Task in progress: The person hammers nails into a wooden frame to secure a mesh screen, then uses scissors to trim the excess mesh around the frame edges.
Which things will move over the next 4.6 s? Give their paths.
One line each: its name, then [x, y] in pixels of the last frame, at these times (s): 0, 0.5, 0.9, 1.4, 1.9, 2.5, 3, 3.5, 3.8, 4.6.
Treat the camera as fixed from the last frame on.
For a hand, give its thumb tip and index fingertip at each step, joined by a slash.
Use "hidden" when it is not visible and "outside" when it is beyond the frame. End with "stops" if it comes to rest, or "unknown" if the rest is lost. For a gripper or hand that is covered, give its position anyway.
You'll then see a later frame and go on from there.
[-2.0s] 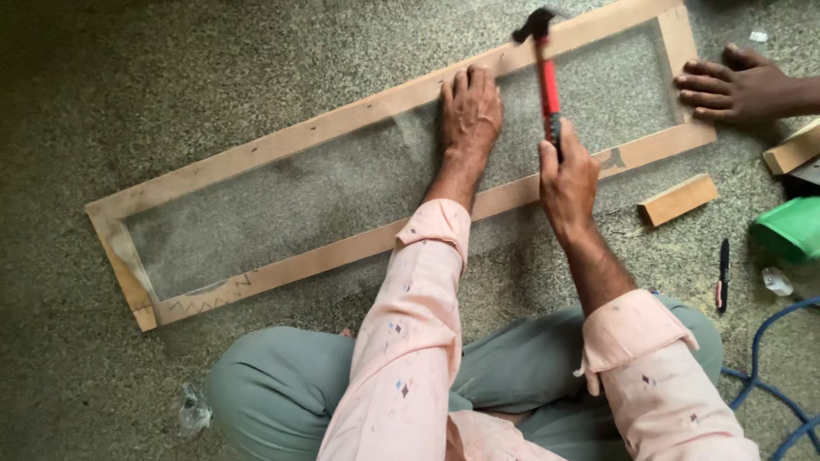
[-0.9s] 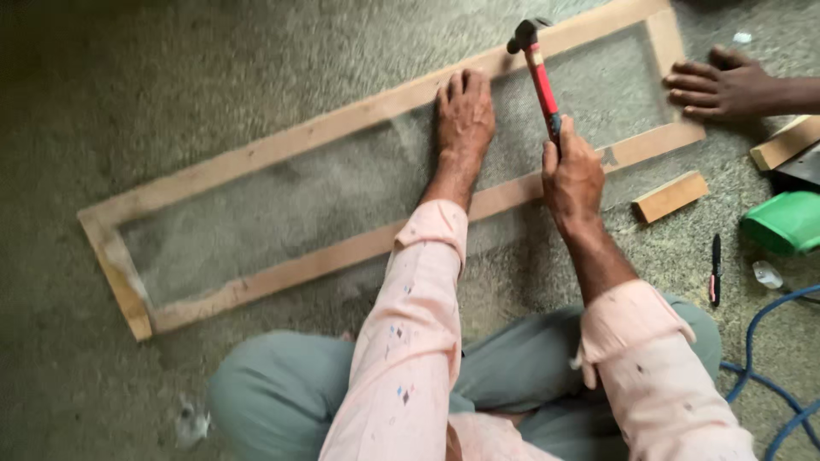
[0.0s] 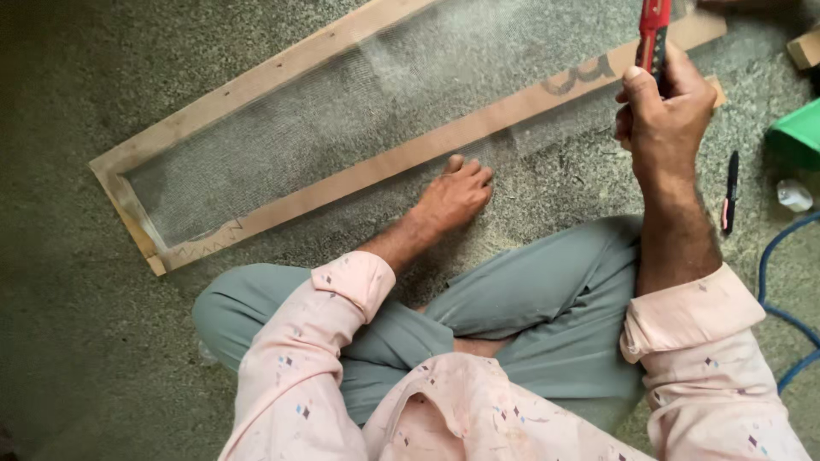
red-handled claw hammer: [655, 18] outside outside outside outside outside outside outside outside outside
left hand: [481, 197]/[479, 196] [518, 147]/[522, 140] outside outside unknown
right hand: [632, 68]/[635, 42] [657, 51]/[659, 25] [632, 25]/[637, 0] [592, 4]/outside [581, 4]/outside [589, 8]/outside [587, 11]/outside [589, 2]/outside [595, 10]/outside [587, 3]/outside

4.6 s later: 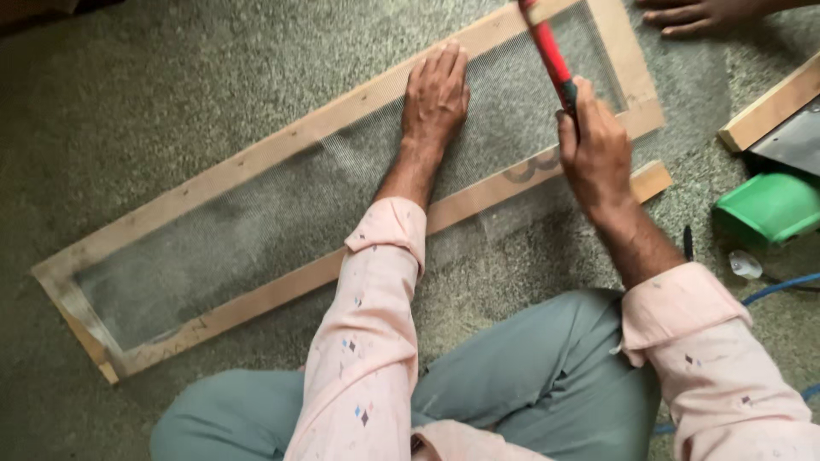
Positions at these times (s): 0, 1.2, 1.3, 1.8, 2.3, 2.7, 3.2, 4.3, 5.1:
red-handled claw hammer: [550, 54] [653, 158] [668, 161] [710, 179] [692, 143] [603, 22] [607, 27] [585, 26] [596, 25]
left hand: [460, 80]/[459, 51] [544, 226]/[541, 219] [563, 231]/[562, 227] [586, 217]/[584, 213] [542, 26]/[548, 21] [537, 21]/[541, 17] [522, 12]/[525, 2] outside [520, 42]/[506, 18]
right hand: [560, 115]/[575, 82] [657, 221]/[654, 192] [666, 224]/[662, 198] [699, 246]/[708, 212] [682, 210]/[694, 172] [609, 86]/[631, 36] [606, 90]/[629, 42] [593, 86]/[614, 45] [592, 84]/[619, 44]

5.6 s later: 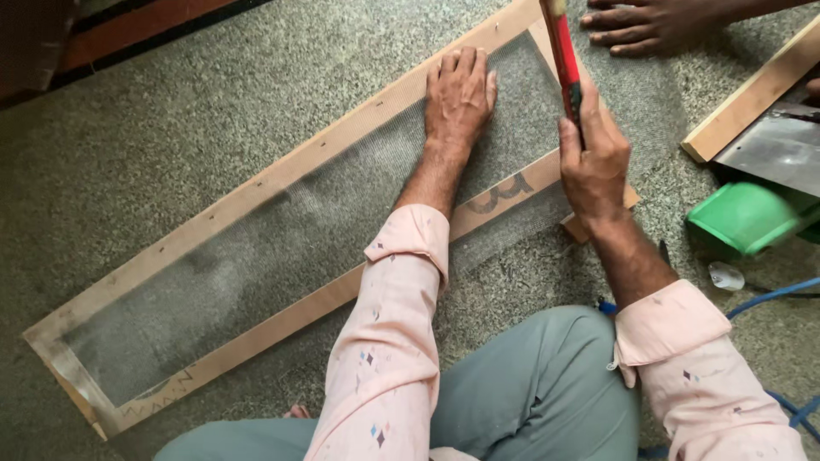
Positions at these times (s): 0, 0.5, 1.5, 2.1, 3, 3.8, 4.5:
red-handled claw hammer: [565, 54] [548, 48] [550, 48] [675, 176] [699, 193] stops
wooden frame with mesh screen: [333, 209] [333, 209] [333, 209] [333, 209] [310, 247] [257, 301] [236, 353]
left hand: [494, 72]/[479, 51] [494, 70]/[481, 47] [489, 71]/[481, 43] [469, 101]/[456, 65] [345, 152]/[328, 140] [218, 224]/[232, 230] [345, 218]/[340, 211]
right hand: [566, 114]/[583, 78] [569, 113]/[581, 80] [566, 107]/[586, 71] [650, 233]/[666, 210] [512, 223]/[524, 169] [512, 224]/[515, 206] [492, 242]/[524, 209]

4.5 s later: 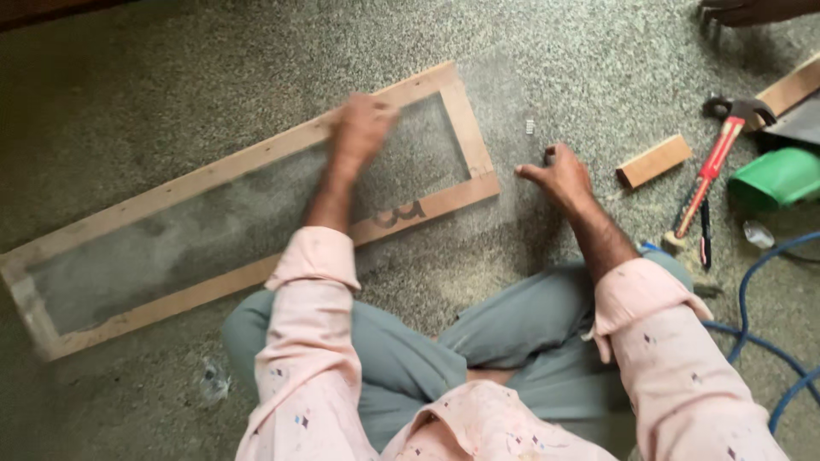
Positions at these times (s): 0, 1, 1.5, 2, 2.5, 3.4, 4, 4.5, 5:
wooden frame with mesh screen: [263, 211] [260, 220] [260, 220] [260, 220] [222, 240] [210, 218] [362, 126] [398, 87] [402, 106]
left hand: [389, 118]/[383, 114] [500, 216]/[502, 175] [435, 199]/[412, 181] [157, 297]/[144, 306] [120, 340]/[91, 372] [38, 346]/[42, 351] [192, 267]/[196, 277] [303, 224]/[307, 219] [337, 230]/[321, 195]
right hand: [516, 170]/[549, 150] [540, 174]/[557, 170] [545, 187]/[556, 182] [413, 255]/[397, 221] [376, 249]/[348, 232] [407, 268]/[385, 226] [559, 165]/[576, 127] [613, 181]/[622, 167] [402, 234]/[409, 215]

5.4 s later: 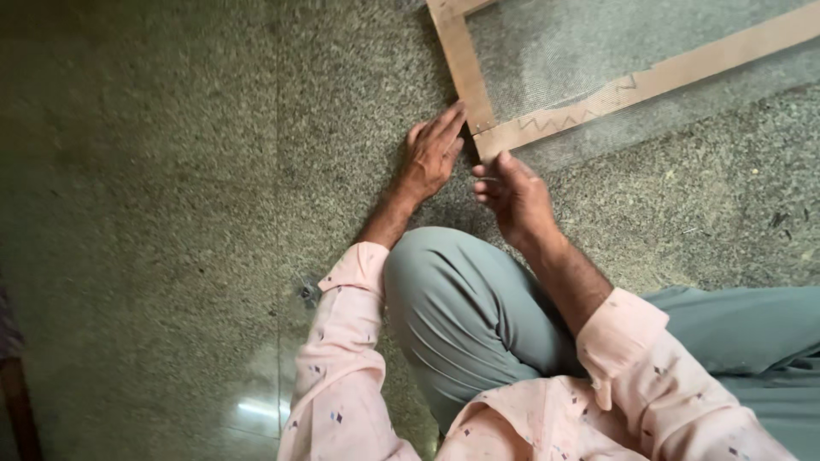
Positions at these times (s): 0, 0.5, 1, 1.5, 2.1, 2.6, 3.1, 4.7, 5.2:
wooden frame with mesh screen: [679, 23] outside stops
left hand: [461, 144]/[463, 108] [478, 164]/[479, 110] [483, 170]/[476, 101] [481, 171]/[482, 101] [486, 158]/[499, 124] [495, 156]/[508, 120] [503, 152]/[514, 121] [500, 121]/[506, 100] [488, 143]/[495, 137]
right hand: [506, 158]/[494, 163] [504, 164]/[495, 175] [512, 171]/[503, 177] [524, 201]/[517, 205] [711, 208]/[706, 209] [699, 222]/[706, 213] [688, 221]/[690, 210] [537, 128]/[531, 117] outside

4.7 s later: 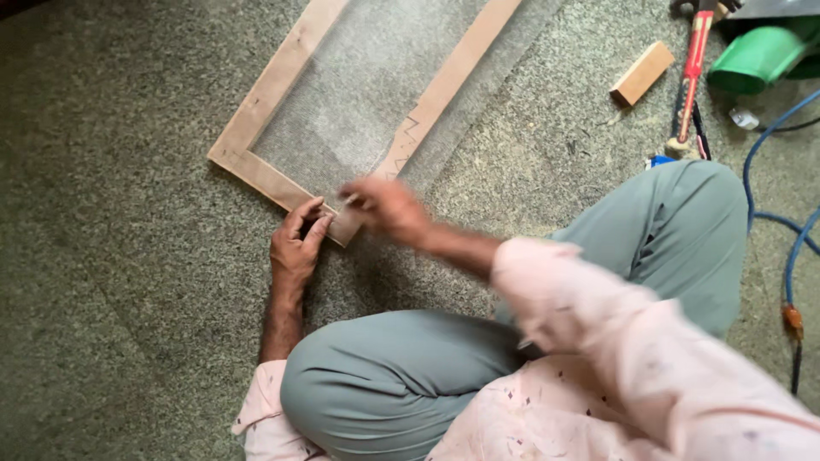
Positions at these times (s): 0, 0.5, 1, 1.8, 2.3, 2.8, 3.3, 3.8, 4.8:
red-handled claw hammer: [694, 61] hidden hidden [402, 243] [405, 238] [321, 198] [291, 192] [362, 213] [387, 238]
left hand: [326, 220]/[320, 202] [333, 238]/[333, 231] [326, 223]/[326, 216] [253, 189]/[249, 185] [253, 167]/[248, 169] [256, 169]/[248, 171] [257, 167]/[252, 174] [328, 231]/[302, 198] [351, 248]/[318, 202]
right hand: [359, 206]/[349, 200] [582, 90]/[578, 77] [578, 141]/[572, 119] [440, 262]/[429, 233] [442, 259]/[432, 228] [370, 222]/[357, 191] [339, 208]/[330, 184] [399, 237]/[387, 206] [424, 264]/[413, 232]

